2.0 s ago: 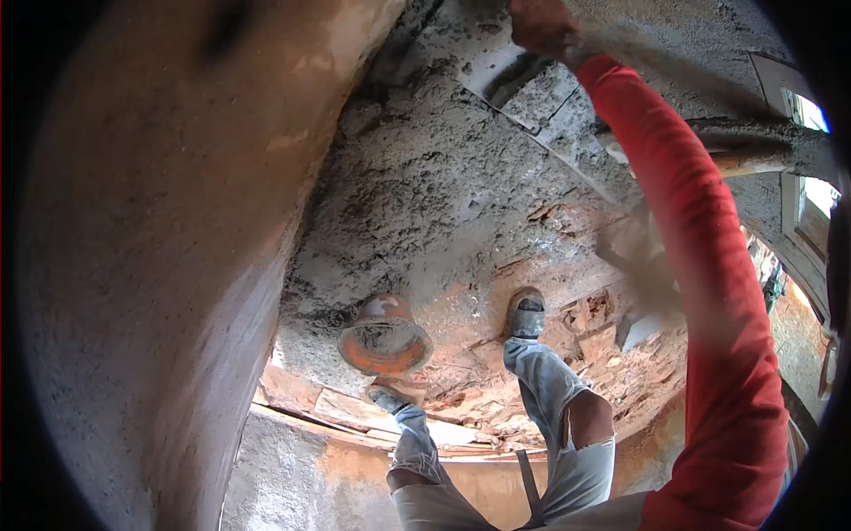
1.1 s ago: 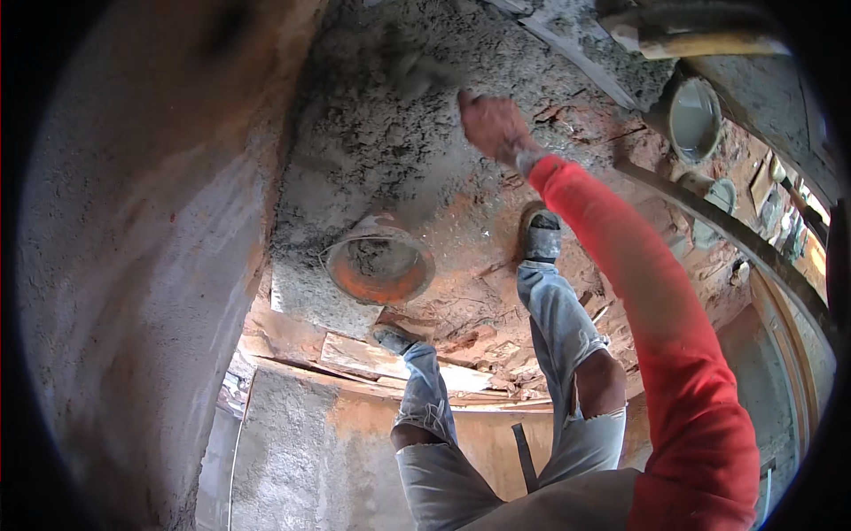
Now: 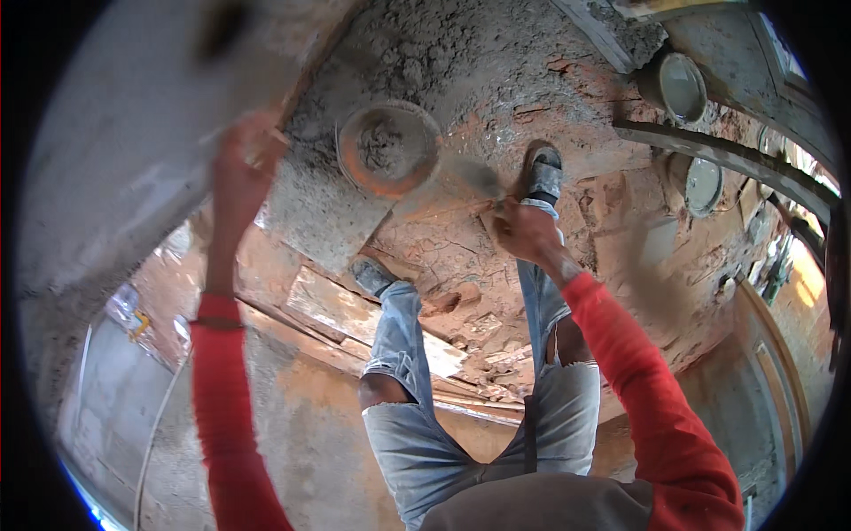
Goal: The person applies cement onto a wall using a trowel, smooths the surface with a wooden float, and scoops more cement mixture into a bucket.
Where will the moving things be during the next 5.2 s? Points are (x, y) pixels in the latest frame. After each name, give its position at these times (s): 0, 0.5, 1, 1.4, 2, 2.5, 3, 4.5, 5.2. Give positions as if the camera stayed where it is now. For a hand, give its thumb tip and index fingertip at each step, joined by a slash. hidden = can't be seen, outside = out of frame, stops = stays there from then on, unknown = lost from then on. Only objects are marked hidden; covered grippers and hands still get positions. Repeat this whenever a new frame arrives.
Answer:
orange mortar bucket: (388, 149) (383, 151) (368, 191) (356, 296) (303, 444) (288, 516) outside (292, 454) (232, 442)
wooden-handled trowel: (489, 190) (419, 134) (406, 191) (390, 258) (331, 357) (299, 431) (319, 442) (325, 472) hidden
left hand: (279, 133)/(270, 118) (376, 169)/(374, 170) (385, 205)/(383, 198) (373, 309)/(369, 304) (326, 399)/(316, 387) (293, 445)/(279, 437) (307, 456)/(289, 444) (299, 397)/(293, 383) (236, 402)/(242, 393)
right hand: (501, 221)/(507, 203) (419, 161)/(436, 149) (412, 200)/(432, 190) (408, 277)/(413, 263) (378, 400)/(390, 382) (348, 451)/(348, 435) (378, 466)/(381, 446) (348, 492)/(371, 462) unknown

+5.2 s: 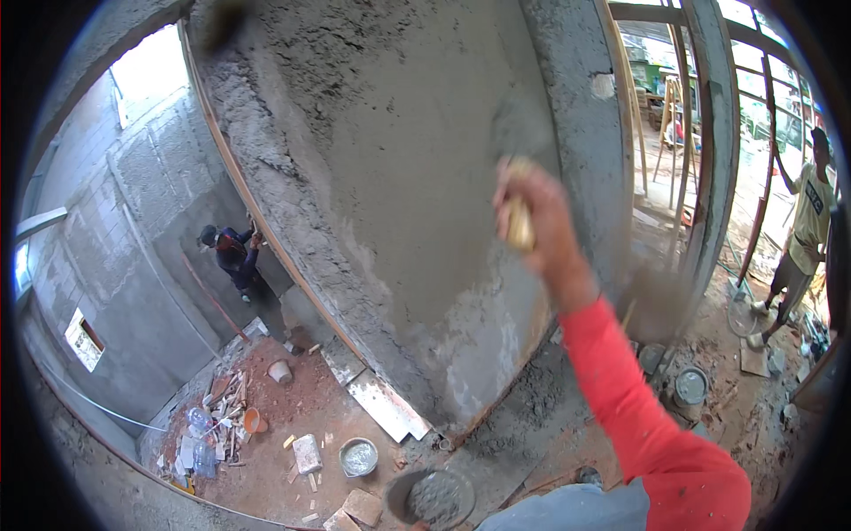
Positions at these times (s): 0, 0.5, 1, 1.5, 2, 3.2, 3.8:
orange mortar bucket: (431, 499) (448, 487) (468, 472) (479, 434) (426, 486) (468, 473) (475, 467)
wooden-handled trowel: (519, 162) outside (491, 464) (488, 448) (452, 196) (474, 479) (484, 454)
left hand: (420, 511)/(424, 512) (420, 521)/(419, 521) (450, 496)/(447, 495) (459, 460)/(460, 455) (416, 508)/(408, 507) (444, 494)/(444, 484) (455, 493)/(454, 486)
right hand: (516, 176)/(507, 178) (470, 20)/(473, 18) (507, 472)/(510, 468) (500, 452)/(499, 462) (449, 217)/(445, 213) (495, 492)/(497, 487) (491, 460)/(484, 464)

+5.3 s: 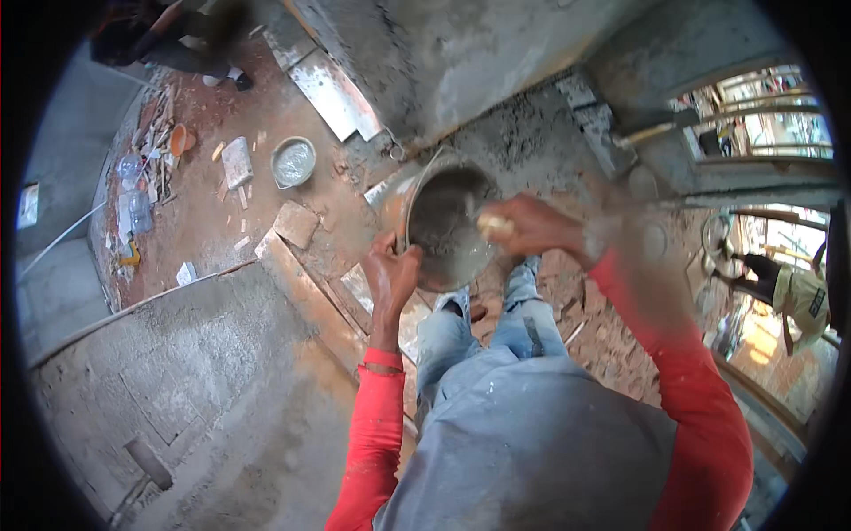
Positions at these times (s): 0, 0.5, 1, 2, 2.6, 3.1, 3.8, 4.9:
orange mortar bucket: (443, 223) (454, 208) (379, 231) (369, 279) (473, 204) (450, 188) hidden (483, 198)
wooden-handled trowel: (475, 220) (471, 253) hidden (457, 95) (514, 216) (511, 217) hidden (476, 236)
left hand: (412, 248)/(408, 240) (417, 245)/(419, 240) (359, 261)/(354, 263) (350, 304)/(347, 305) (431, 231)/(431, 207) (417, 231)/(417, 221) (354, 266)/(356, 273) (440, 218)/(439, 216)
right hand: (486, 251)/(490, 241) (485, 265)/(471, 265) unknown

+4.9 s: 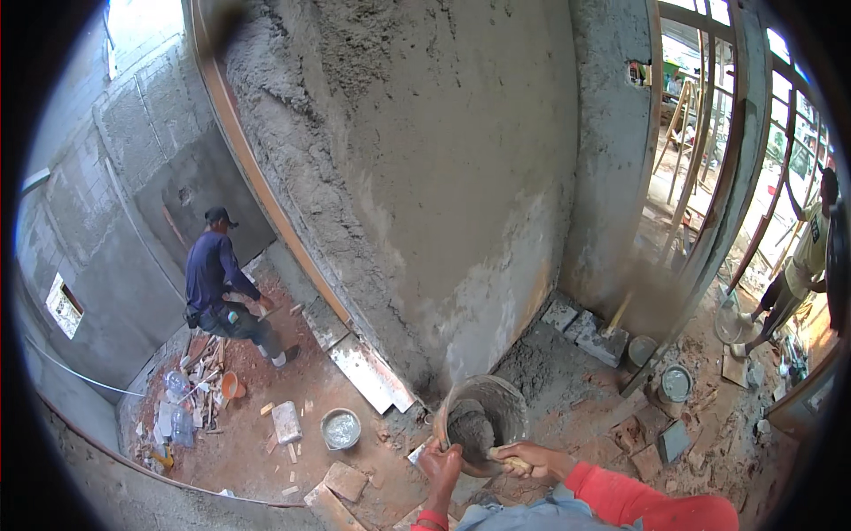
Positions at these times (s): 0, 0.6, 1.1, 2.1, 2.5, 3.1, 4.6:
orange mortar bucket: (483, 423) (423, 456) (388, 501) (457, 422) (422, 419) hidden (440, 421)
wooden-handled trowel: (487, 451) (584, 98) (381, 221) (464, 452) (453, 377) outside (449, 420)
left hand: (455, 445)/(454, 445) (407, 485)/(400, 480) (370, 522)/(370, 524) (425, 446)/(427, 441) (400, 444)/(399, 441) (383, 450)/(379, 448) (406, 432)/(405, 416)
right hand: (497, 452)/(492, 460) (563, 114)/(554, 109) (391, 250)/(383, 228) (474, 461)/(464, 463) (477, 380)/(455, 379) outside (461, 443)/(463, 434)

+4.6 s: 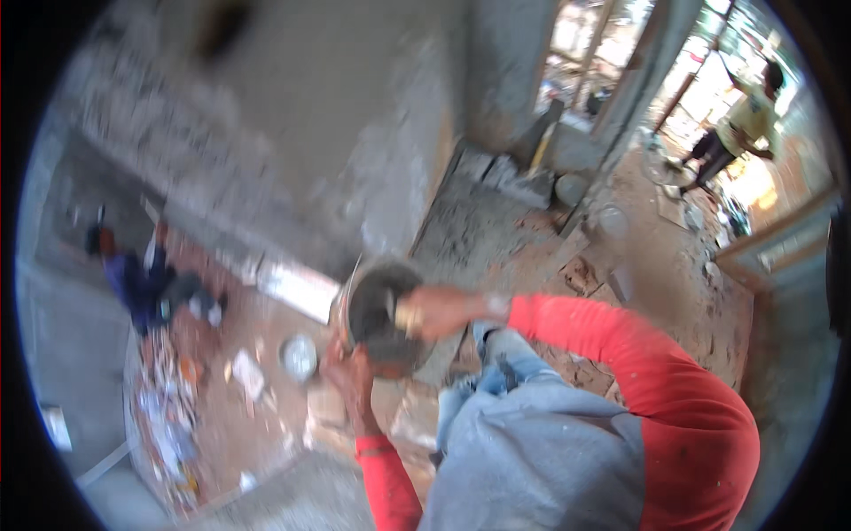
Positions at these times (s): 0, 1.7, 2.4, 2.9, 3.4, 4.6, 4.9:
orange mortar bucket: (386, 316) (297, 385) (337, 335) (328, 346) (330, 330) (294, 388) (317, 355)
wooden-handled trowel: (395, 311) hidden (353, 330) (348, 320) (354, 360) hidden (299, 314)
left hand: (355, 342)/(346, 324) (325, 388)/(313, 385) (321, 367)/(302, 346) (311, 376)/(291, 355) (328, 376)/(323, 371) (318, 412)/(321, 412) (324, 393)/(317, 391)

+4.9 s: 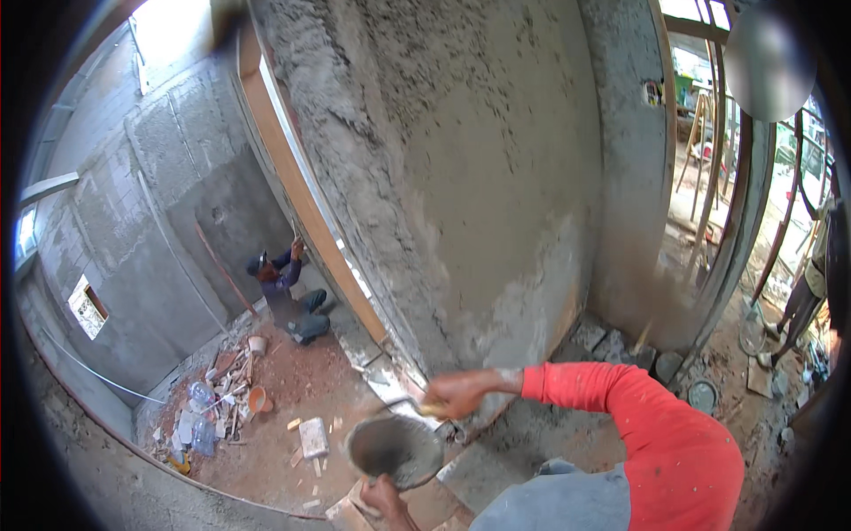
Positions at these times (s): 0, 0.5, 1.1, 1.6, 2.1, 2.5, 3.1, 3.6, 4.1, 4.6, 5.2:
orange mortar bucket: (395, 450) (453, 431) (468, 427) (390, 451) (372, 480) (440, 440) (448, 433) (421, 442) (404, 425) (419, 425) (414, 411)
wooden-handled trowel: (414, 402) (459, 445) (479, 452) (619, 133) (456, 235) (448, 439) (456, 454) (452, 415) (422, 413) (443, 440) (440, 402)
left hand: (385, 480)/(379, 477) (424, 449)/(419, 440) (444, 455)/(441, 448) (379, 484)/(371, 479) (365, 506)/(356, 499) (410, 462)/(410, 457) (420, 451)/(419, 441) (401, 462)/(393, 450) (383, 452)/(373, 432) (395, 464)/(386, 447) (408, 445)/(405, 445)
right hand: (425, 410)/(435, 406) (476, 453)/(474, 447) (494, 448)/(483, 456) (612, 148)/(603, 148) (485, 247)/(489, 222) (471, 458)/(470, 452) (483, 458)/(472, 449) (477, 436)/(472, 426) (433, 422)/(438, 419) (459, 431)/(454, 443) (467, 404)/(444, 410)

